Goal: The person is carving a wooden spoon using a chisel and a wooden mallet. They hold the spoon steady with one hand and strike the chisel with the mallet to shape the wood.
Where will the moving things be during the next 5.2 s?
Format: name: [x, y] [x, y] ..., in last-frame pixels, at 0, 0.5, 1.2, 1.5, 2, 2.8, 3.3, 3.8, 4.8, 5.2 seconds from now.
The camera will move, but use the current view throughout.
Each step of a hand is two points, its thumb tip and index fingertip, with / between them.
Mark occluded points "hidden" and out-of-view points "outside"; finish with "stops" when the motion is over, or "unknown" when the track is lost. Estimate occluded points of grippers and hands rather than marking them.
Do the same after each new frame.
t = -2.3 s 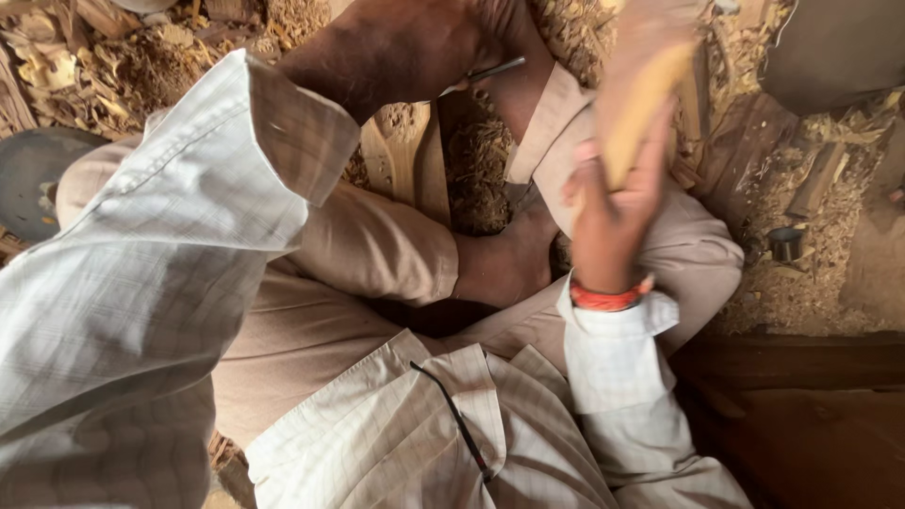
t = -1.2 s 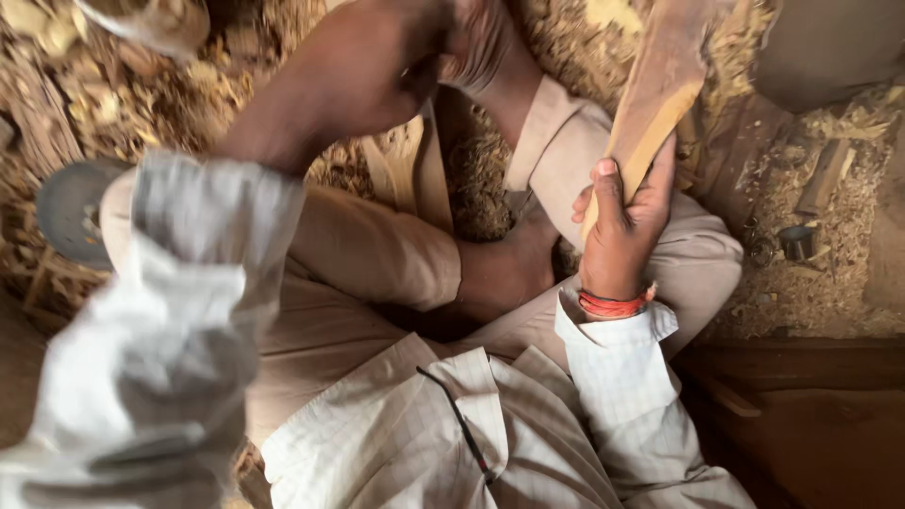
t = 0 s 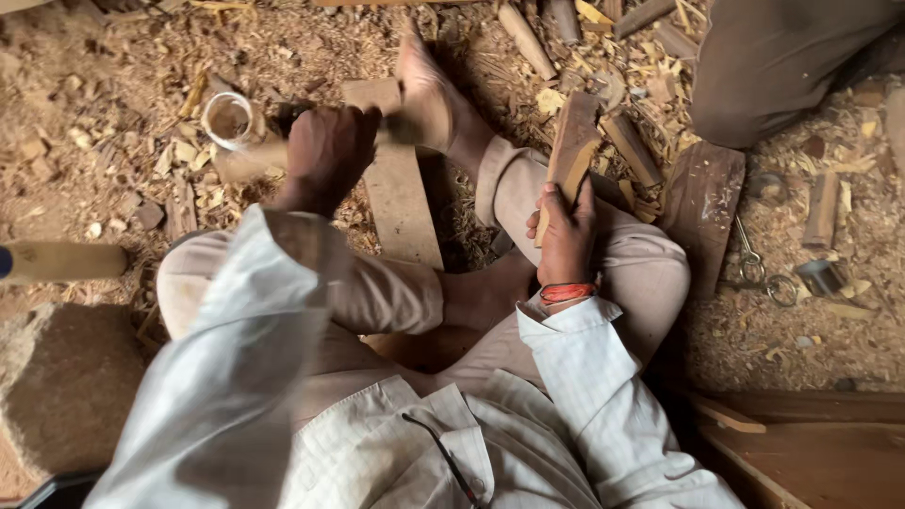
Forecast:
wooden mallet: [570, 156] [565, 157] [552, 160] [523, 138] [506, 147] [503, 157] [463, 155] [352, 128] [360, 131] [364, 124]
thin metal chisel: hidden [364, 138] [390, 185] [395, 179] [403, 184] [345, 176] [384, 160] [385, 154] [389, 173] [384, 161]
carved wooden spoon: [382, 127] [390, 155] [396, 146] [406, 170] [415, 170] [407, 177] stops
left hand: [367, 129]/[371, 126] [372, 150]/[367, 146] [399, 202]/[376, 197] [401, 194]/[386, 196] [409, 202]/[393, 203] [362, 174]/[351, 166] [392, 169]/[387, 161] [389, 181]/[382, 163] [395, 172]/[390, 162] [395, 169]/[386, 158]
right hand: [546, 186]/[565, 167] [539, 193]/[570, 165] [523, 195]/[560, 163] [493, 201]/[534, 155] [484, 198]/[526, 156] [487, 206]/[525, 163] [448, 196]/[489, 142] [385, 163]/[363, 105] [378, 150]/[366, 100] [383, 145]/[370, 95]

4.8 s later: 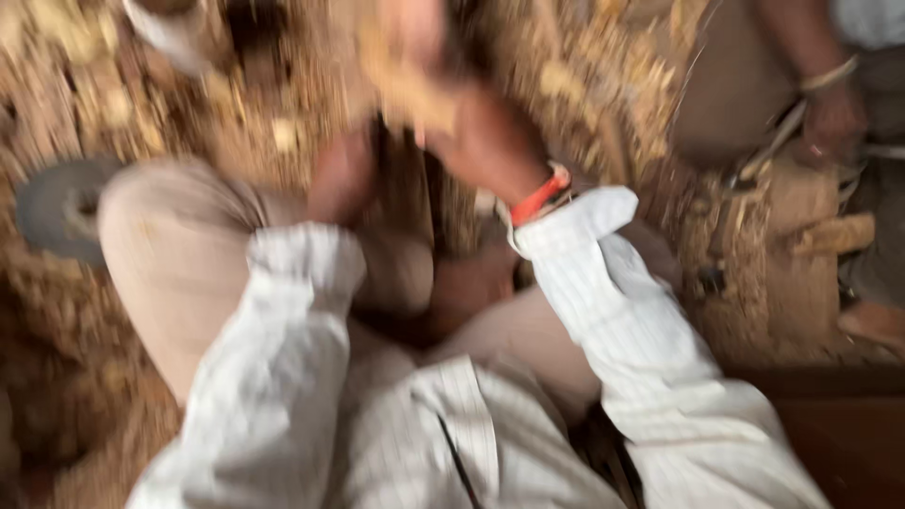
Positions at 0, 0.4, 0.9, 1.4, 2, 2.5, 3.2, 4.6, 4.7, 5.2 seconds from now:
wooden mallet: [400, 79] [406, 70] [479, 66] [466, 63] [552, 63] [576, 134] [546, 134] [592, 104] [601, 100] [546, 76]
thin metal chisel: [379, 127] [379, 112] [389, 111] [389, 121] [372, 131] [360, 112] [321, 110] [383, 139] [385, 132] [421, 125]
left hand: [386, 128]/[381, 114] [392, 126]/[380, 108] [388, 145]/[381, 137] [388, 158]/[384, 144] [391, 171]/[377, 153] [384, 141]/[362, 143] [358, 119]/[344, 110] [396, 147]/[386, 132] [398, 145]/[388, 131] [416, 158]/[415, 136]
right hand: [421, 109]/[416, 40] [430, 105]/[421, 33] [460, 106]/[476, 35] [465, 112]/[493, 31] [568, 118]/[562, 106] [567, 180]/[585, 178] [552, 177]/[553, 166] [593, 141]/[604, 128] [595, 132]/[611, 114] [551, 140]/[578, 88]

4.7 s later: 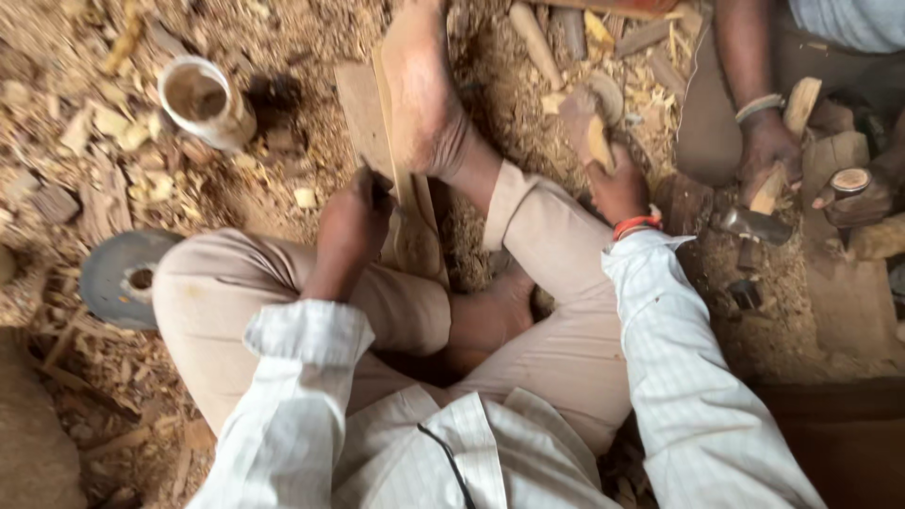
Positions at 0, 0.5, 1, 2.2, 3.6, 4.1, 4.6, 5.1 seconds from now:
wooden mallet: [591, 130] [509, 124] [446, 138] [434, 160] [456, 153] [445, 171] [477, 166] [427, 162]
thin metal chisel: [376, 184] [409, 174] [409, 174] [401, 186] [405, 176] [411, 189] [403, 175] [408, 185]
left hand: [389, 194]/[380, 182] [406, 204]/[405, 184] [400, 202]/[399, 189] [404, 207]/[399, 189] [406, 197]/[396, 180] [412, 202]/[401, 183] [398, 196]/[392, 177] [392, 198]/[396, 176]
right hand: [588, 160]/[604, 142] [518, 182]/[544, 129] [461, 189]/[485, 130] [458, 194]/[462, 137] [460, 203]/[473, 142] [466, 206]/[470, 147] [491, 210]/[510, 155] [447, 196]/[458, 137]

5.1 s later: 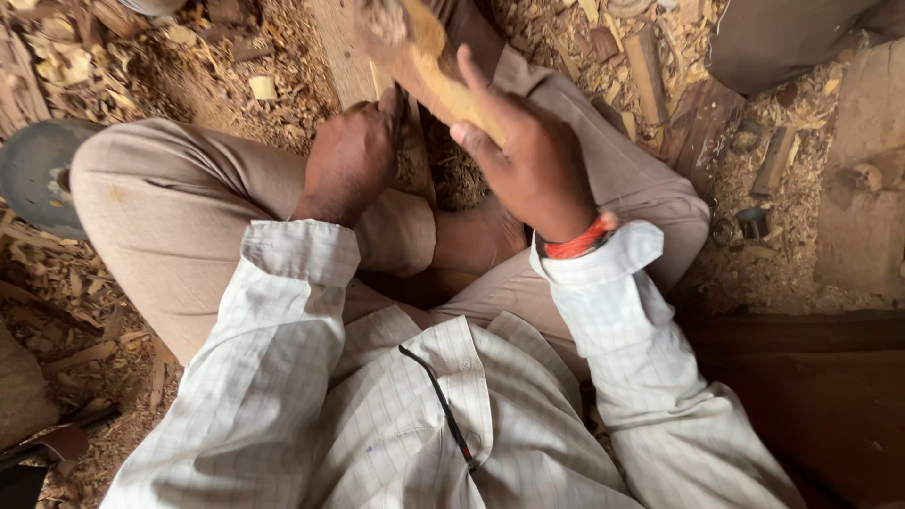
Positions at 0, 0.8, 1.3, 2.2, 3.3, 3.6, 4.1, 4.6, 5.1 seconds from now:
wooden mallet: [431, 71] [472, 66] [429, 80] [437, 75] [479, 72] [477, 70] [480, 72] [455, 74] [461, 75]
thin metal chisel: [399, 102] [386, 81] [398, 109] [396, 99] [399, 86] [397, 83] [386, 82] [389, 81] [390, 92]
right hand: [454, 119]/[474, 36] [479, 115]/[501, 30] [455, 121]/[462, 52] [451, 119]/[470, 27] [450, 116]/[481, 35] [465, 122]/[488, 49] [484, 126]/[516, 41] [460, 123]/[491, 32] [473, 125]/[501, 44]

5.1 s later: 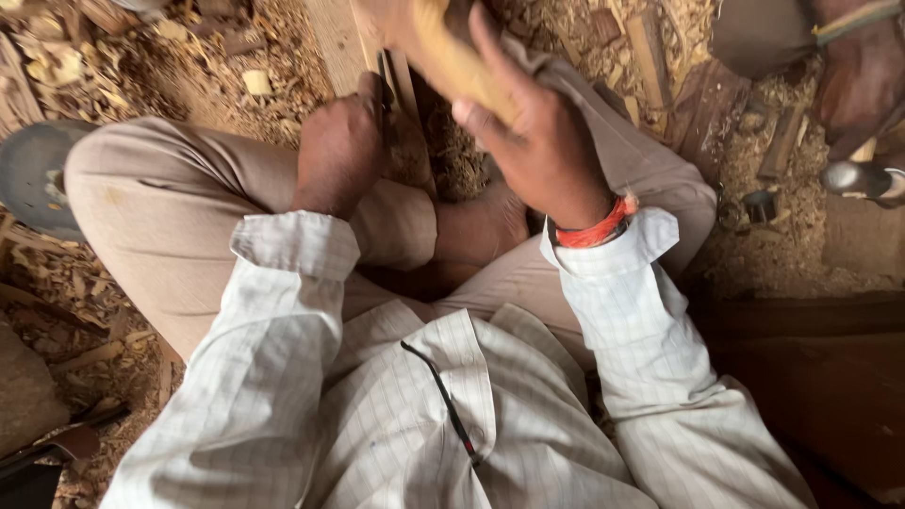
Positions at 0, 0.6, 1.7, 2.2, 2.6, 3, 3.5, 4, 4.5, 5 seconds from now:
wooden mallet: [450, 57] [434, 59] [451, 41] [517, 70] [633, 78] [667, 143] [644, 142] [624, 124] [603, 70] [578, 64]
thin metal chisel: [383, 79] [376, 87] [374, 76] [347, 62] [390, 128] [400, 144] [366, 99] [332, 54] [299, 11] outside
carved wooden spoon: [387, 85] [387, 85] [387, 85] [387, 85] [387, 85] [313, 141] [550, 16] [402, 31] [344, 76] [362, 77]
left hand: [378, 110]/[369, 87] [383, 117]/[367, 73] [386, 123]/[365, 95] [365, 100]/[349, 81] [392, 158]/[396, 142] [396, 136]/[391, 131] outside outside [314, 29]/[301, 31] [344, 54]/[316, 61]
right hand: [464, 109]/[490, 21] [458, 110]/[467, 19] [467, 103]/[490, 8] [538, 135]/[542, 74] [636, 126]/[605, 122] [652, 190]/[633, 172] [621, 198]/[641, 137] [605, 164]/[615, 120] [590, 118]/[609, 79] [566, 112]/[584, 75]

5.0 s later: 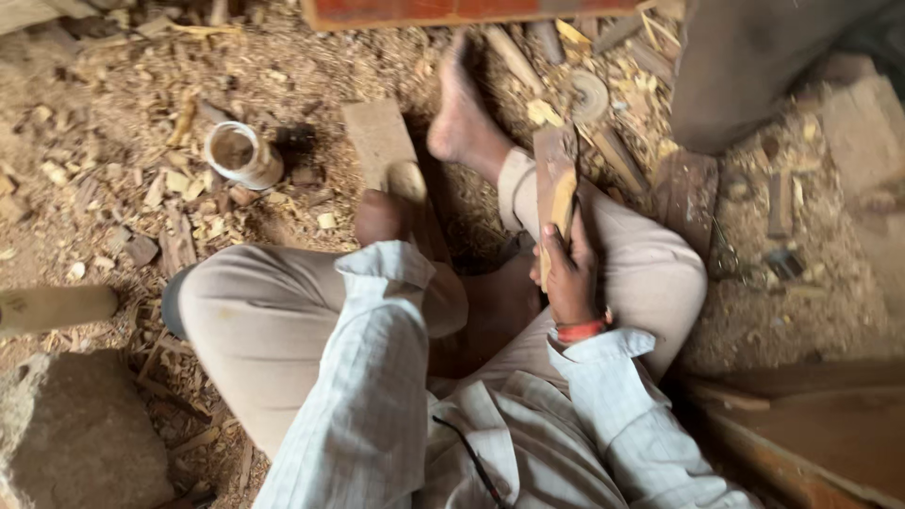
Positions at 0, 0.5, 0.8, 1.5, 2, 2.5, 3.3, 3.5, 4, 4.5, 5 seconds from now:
wooden mallet: [554, 191] [540, 205] [529, 210] [516, 144] [544, 222] [581, 226] [565, 265] [548, 262] [561, 252] [532, 248] [535, 236]
thin metal chisel: [366, 174] [360, 161] [409, 167] [424, 162] [505, 219] [451, 240] [438, 231] [439, 232] [434, 234] stops
carved wooden spoon: [413, 219] [419, 253] stops
left hand: [402, 204]/[384, 212] [357, 166]/[375, 181] [416, 164]/[419, 158] [422, 181]/[424, 175] [500, 226]/[502, 215] [508, 240]/[507, 250] [493, 241]/[496, 246] [493, 243]/[494, 250] [491, 243]/[488, 254] [479, 250]/[480, 249] [471, 259]/[469, 244]
right hand: [549, 226]/[565, 195] [536, 243]/[552, 212] [525, 244]/[542, 211] [514, 176]/[510, 160] [545, 252]/[538, 244] [572, 261]/[561, 255] [526, 295]/[538, 280] [528, 294]/[532, 280] [548, 285]/[552, 270] [519, 280]/[523, 266] [526, 272]/[529, 255]

